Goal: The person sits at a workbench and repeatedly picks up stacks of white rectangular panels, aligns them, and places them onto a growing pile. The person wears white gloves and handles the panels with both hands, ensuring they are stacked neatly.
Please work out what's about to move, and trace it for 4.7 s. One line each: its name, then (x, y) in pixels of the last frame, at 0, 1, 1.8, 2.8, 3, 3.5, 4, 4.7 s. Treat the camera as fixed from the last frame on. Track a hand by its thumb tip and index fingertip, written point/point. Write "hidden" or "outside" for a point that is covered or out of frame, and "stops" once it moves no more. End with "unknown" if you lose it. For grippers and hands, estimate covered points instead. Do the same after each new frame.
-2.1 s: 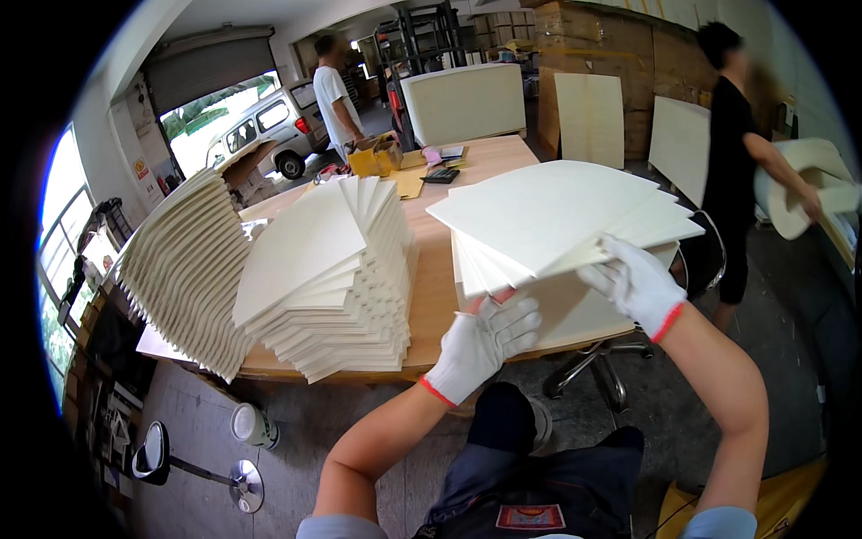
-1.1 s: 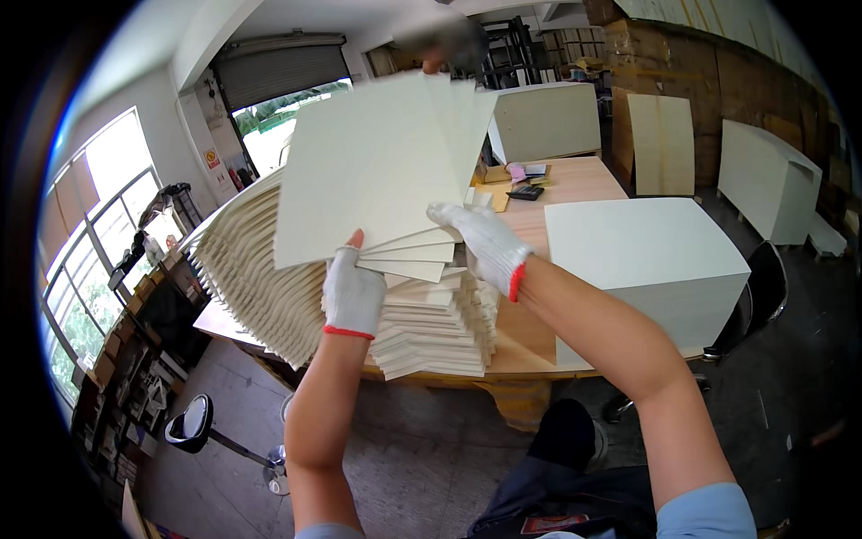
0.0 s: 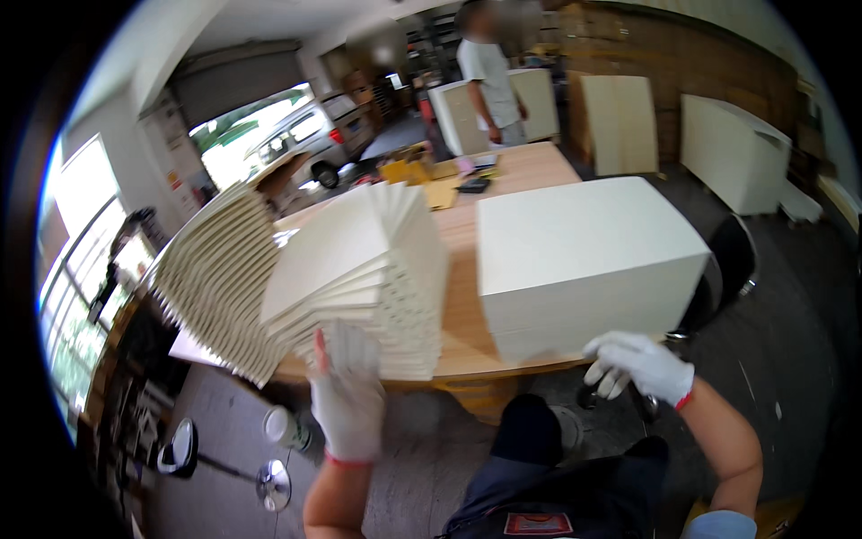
fanned bunch of white sheets: (582, 229) (564, 235) (567, 232) (568, 230) (569, 230) (570, 229) (573, 229) (563, 229)
left hand: (374, 349)/(365, 318) (644, 240)/(657, 227) (656, 236)/(661, 220) (658, 254)/(659, 232) (660, 251)/(662, 232) (662, 255)/(662, 233) (655, 253)/(672, 230) (657, 237)/(658, 225)
right hand: (606, 345)/(592, 352) (687, 206)/(682, 232) (694, 213)/(686, 233) (693, 214)/(685, 234) (694, 215)/(686, 233) (693, 216)/(686, 235) (706, 217)/(700, 236) (683, 221)/(688, 235)

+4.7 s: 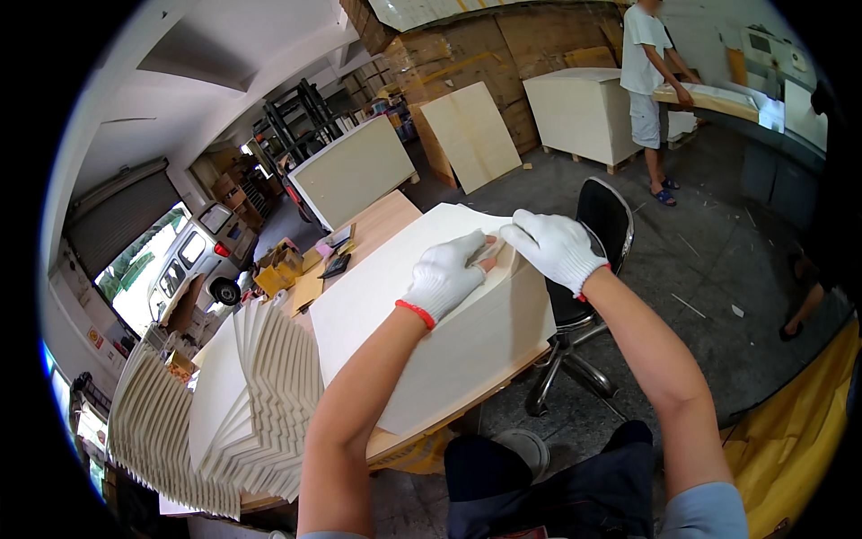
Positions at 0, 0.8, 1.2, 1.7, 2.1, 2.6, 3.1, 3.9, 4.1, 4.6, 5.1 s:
left hand: (487, 259)/(487, 245) (489, 272)/(488, 245) (491, 276)/(493, 255) (480, 264)/(491, 250) (497, 277)/(496, 254) (482, 263)/(495, 253) (491, 274)/(494, 253) (487, 282)/(498, 252) (488, 267)/(492, 244) (492, 279)/(491, 251) (492, 270)/(492, 248)
right hand: (507, 230)/(524, 237) (519, 220)/(525, 240) (519, 222)/(526, 239) (517, 223)/(524, 241) (517, 223)/(525, 240) (520, 255)/(542, 251) (518, 221)/(528, 242) (518, 261)/(543, 260) (511, 255)/(534, 245) (518, 224)/(522, 242) (517, 227)/(524, 240)

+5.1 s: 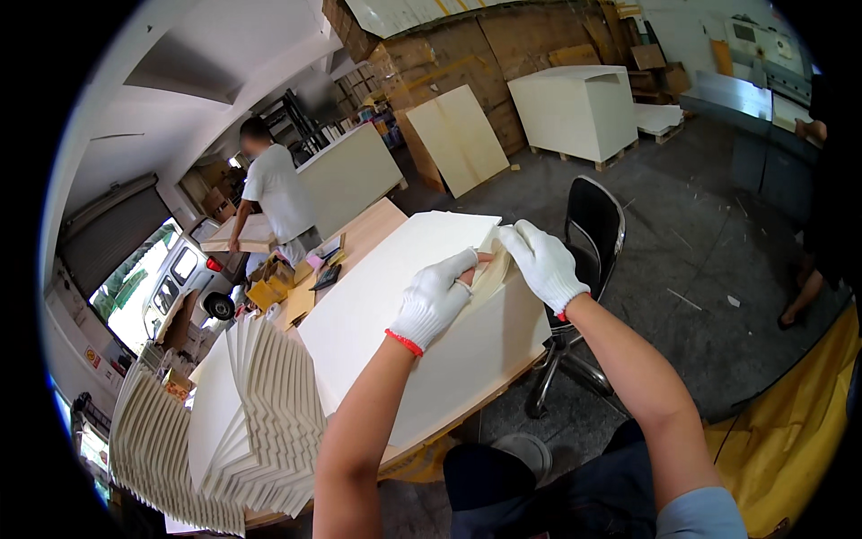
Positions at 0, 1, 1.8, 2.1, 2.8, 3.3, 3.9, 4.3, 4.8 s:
right hand: (506, 232)/(514, 243) (508, 234)/(520, 246) (507, 230)/(519, 252) (509, 232)/(521, 252) (503, 259)/(521, 247) (510, 232)/(519, 250) stops

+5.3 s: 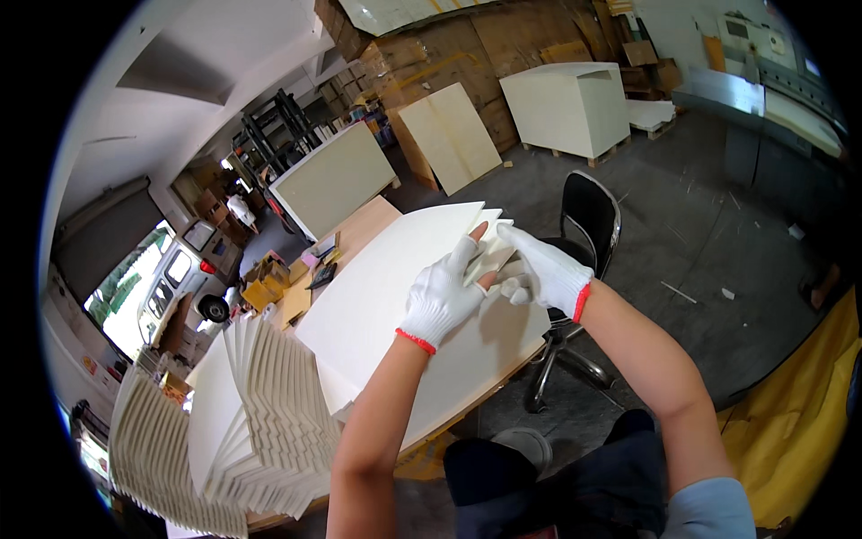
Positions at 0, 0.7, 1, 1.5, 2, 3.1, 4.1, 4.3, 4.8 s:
fanned bunch of white sheets: (384, 287) (439, 335) (457, 385) (154, 371) (207, 400) (215, 390) stops
fanned bunch of white sheets: hidden hidden hidden (368, 326) (368, 326) (395, 304) (399, 299) stops
left hand: (483, 274)/(477, 226) (356, 407)/(399, 389) (403, 464)/(404, 441) (189, 436)/(184, 421) (205, 419)/(209, 414) (467, 278)/(463, 270) (481, 270)/(479, 245) (484, 281)/(483, 258) (482, 274)/(482, 250)
right hand: (498, 233)/(487, 252) (544, 305)/(548, 317) (582, 343)/(570, 341) (203, 392)/(218, 389) (256, 402)/(256, 402) (503, 253)/(527, 242) (506, 224)/(514, 240) stops

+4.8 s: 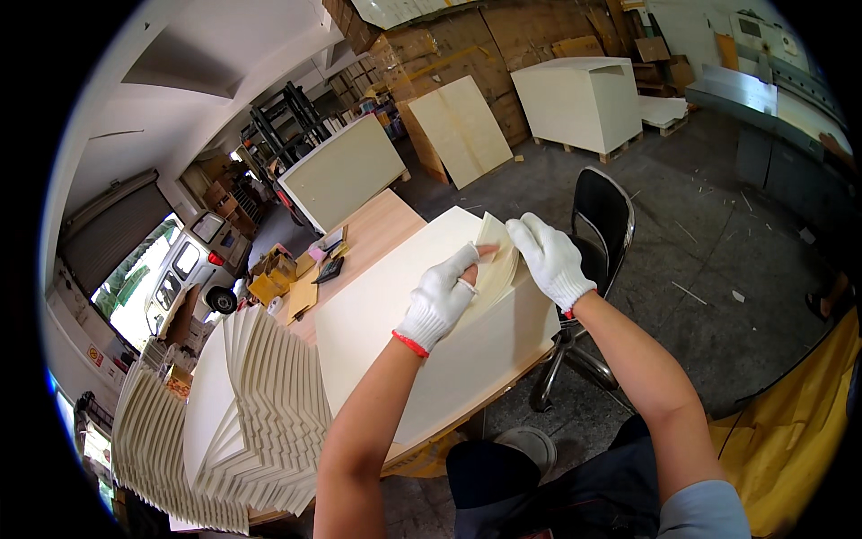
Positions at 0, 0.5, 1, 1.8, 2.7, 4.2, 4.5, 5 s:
right hand: (513, 225)/(521, 238) (514, 224)/(519, 236) (515, 224)/(518, 235) (508, 252)/(528, 246) (518, 228)/(525, 240) (528, 246)/(547, 255) (514, 258)/(535, 252) (517, 231)/(525, 246)

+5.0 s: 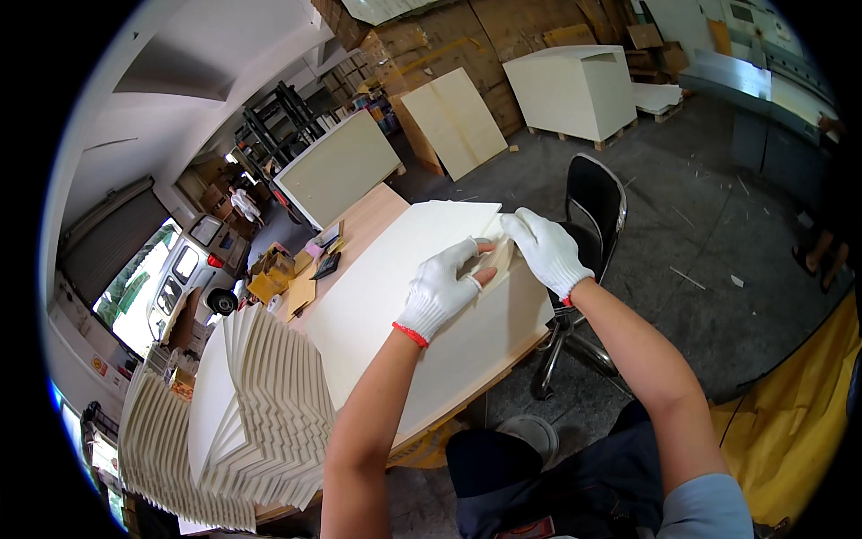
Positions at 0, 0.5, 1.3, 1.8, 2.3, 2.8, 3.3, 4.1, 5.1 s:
right hand: (507, 217)/(516, 232) (506, 220)/(517, 230) (507, 221)/(518, 230) (515, 215)/(520, 227) (506, 244)/(522, 238) (508, 221)/(513, 232) stops

